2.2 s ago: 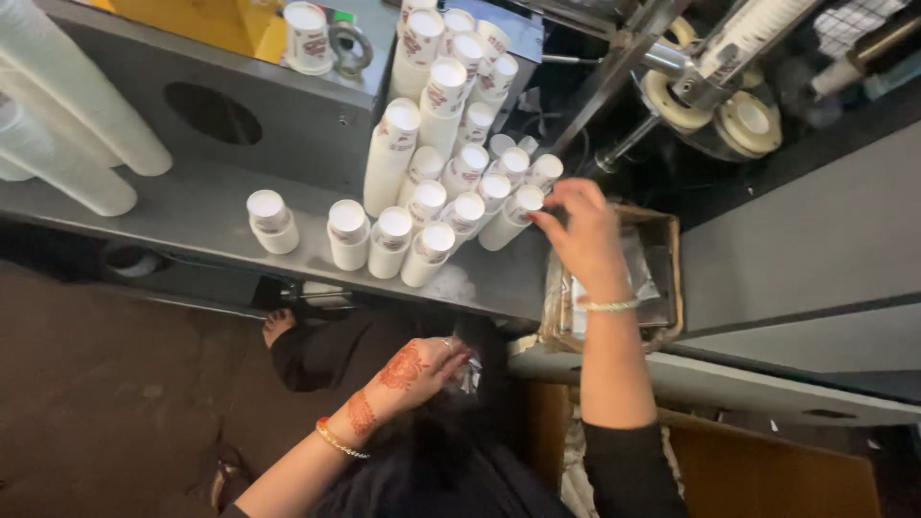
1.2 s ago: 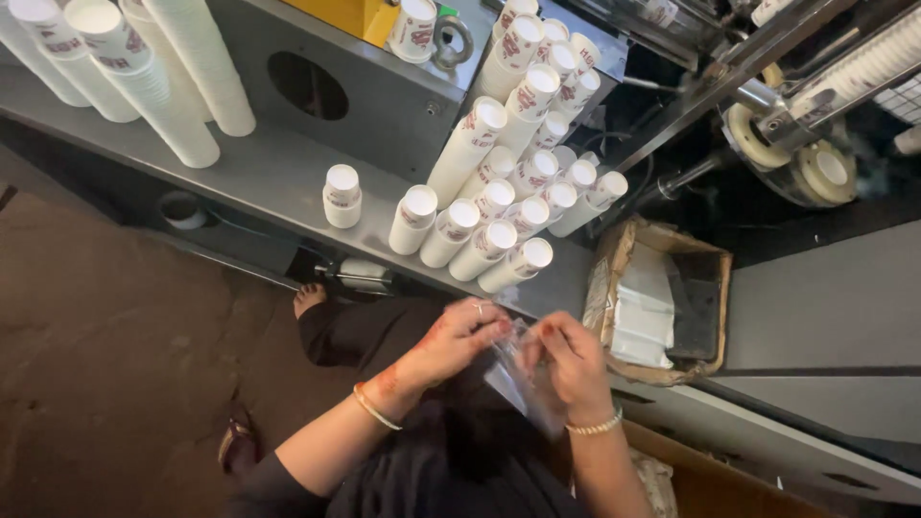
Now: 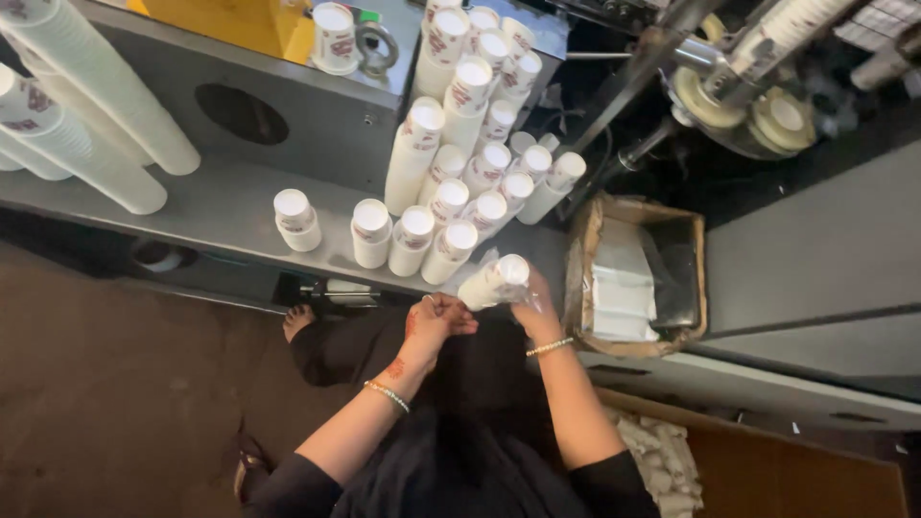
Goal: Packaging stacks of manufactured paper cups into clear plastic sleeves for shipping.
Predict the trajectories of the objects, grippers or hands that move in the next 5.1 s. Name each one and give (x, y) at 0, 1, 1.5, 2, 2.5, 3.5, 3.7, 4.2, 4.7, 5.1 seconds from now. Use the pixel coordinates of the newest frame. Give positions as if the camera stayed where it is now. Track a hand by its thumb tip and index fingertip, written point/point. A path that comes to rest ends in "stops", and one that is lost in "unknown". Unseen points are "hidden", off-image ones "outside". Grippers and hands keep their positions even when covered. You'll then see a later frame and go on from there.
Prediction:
short stack of paper cups: (494, 282) (484, 311) (508, 385) (609, 393) hidden hidden hidden hidden hidden hidden
clear plastic sleeve: (501, 286) (490, 321) (505, 382) (608, 391) hidden hidden hidden hidden hidden hidden
short stack of paper cups: (553, 187) (553, 187) (553, 187) (553, 187) (553, 187) (553, 187) (553, 187) (553, 187) (553, 180) (498, 258)
clear plastic sleeve: hidden hidden hidden hidden (613, 277) (520, 377) (499, 359) (514, 363) (524, 377) (518, 396)
left hand: (458, 302)/(461, 305) (458, 303)/(461, 305) (504, 322)/(509, 315) (511, 338)/(509, 331) (485, 317)/(482, 323) (502, 345)/(501, 341) (480, 320)/(481, 317) (480, 322)/(480, 321) (496, 346)/(480, 346) (493, 364)/(493, 361)
right hand: (500, 286)/(496, 268) (499, 278)/(502, 279) (531, 319)/(534, 317) (600, 384)/(611, 380) (619, 241)/(624, 241) (533, 348)/(522, 341) (512, 353)/(527, 351) (523, 358)/(536, 365) (565, 177)/(582, 166) (513, 261)/(531, 246)

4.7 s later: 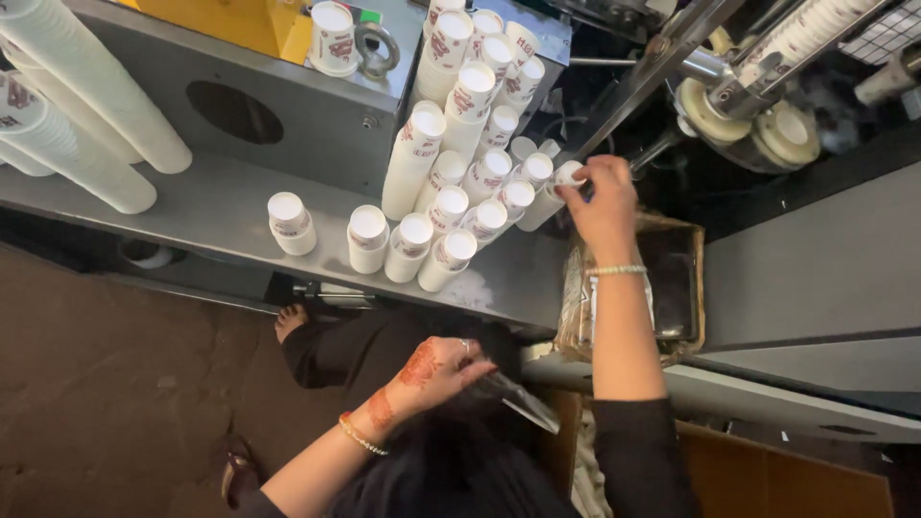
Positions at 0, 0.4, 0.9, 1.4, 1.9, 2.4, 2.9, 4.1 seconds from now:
short stack of paper cups: (551, 196) (493, 277) (478, 277) (478, 277) (478, 277) (480, 357) (486, 436) hidden
clear plastic sleeve: (518, 399) (511, 417) (472, 398) (478, 376) (506, 303) (480, 360) (490, 420) hidden
single printed paper cup: (521, 39) (521, 39) (521, 39) (521, 39) (521, 39) (521, 39) (521, 39) (530, 11)
left hand: (490, 366)/(473, 365) (487, 384)/(486, 380) (484, 362)/(496, 332) (487, 380)/(479, 378) (467, 272)/(476, 277) (455, 310)/(456, 307) (506, 387)/(503, 357) (517, 301)/(516, 298)
right hand: (563, 193)/(581, 183) (509, 280)/(527, 265) (492, 365)/(497, 355) (490, 352)/(493, 354) (505, 258)/(508, 249) (482, 299)/(482, 293) (527, 342)/(526, 338) (547, 26)/(539, 12)

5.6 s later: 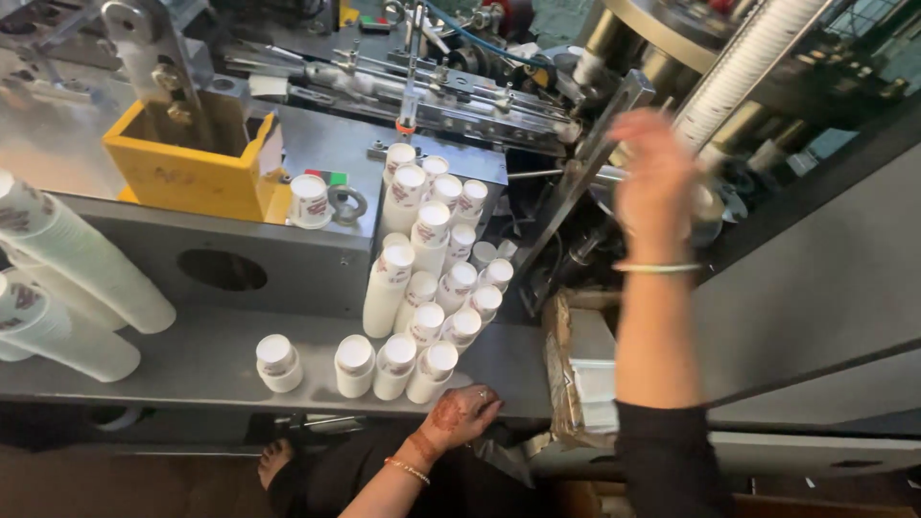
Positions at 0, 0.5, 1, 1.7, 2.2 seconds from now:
clear plastic sleeve: (501, 458) (496, 457) (496, 444) (427, 492) hidden
long stack of paper cups: hidden outside (656, 190) (507, 411) (510, 384)
left hand: (498, 405)/(495, 405) (494, 402)/(491, 400) (494, 395)/(492, 391) (434, 428)/(432, 422) (471, 432)/(457, 415)
right hand: (634, 137)/(621, 137) outside unknown

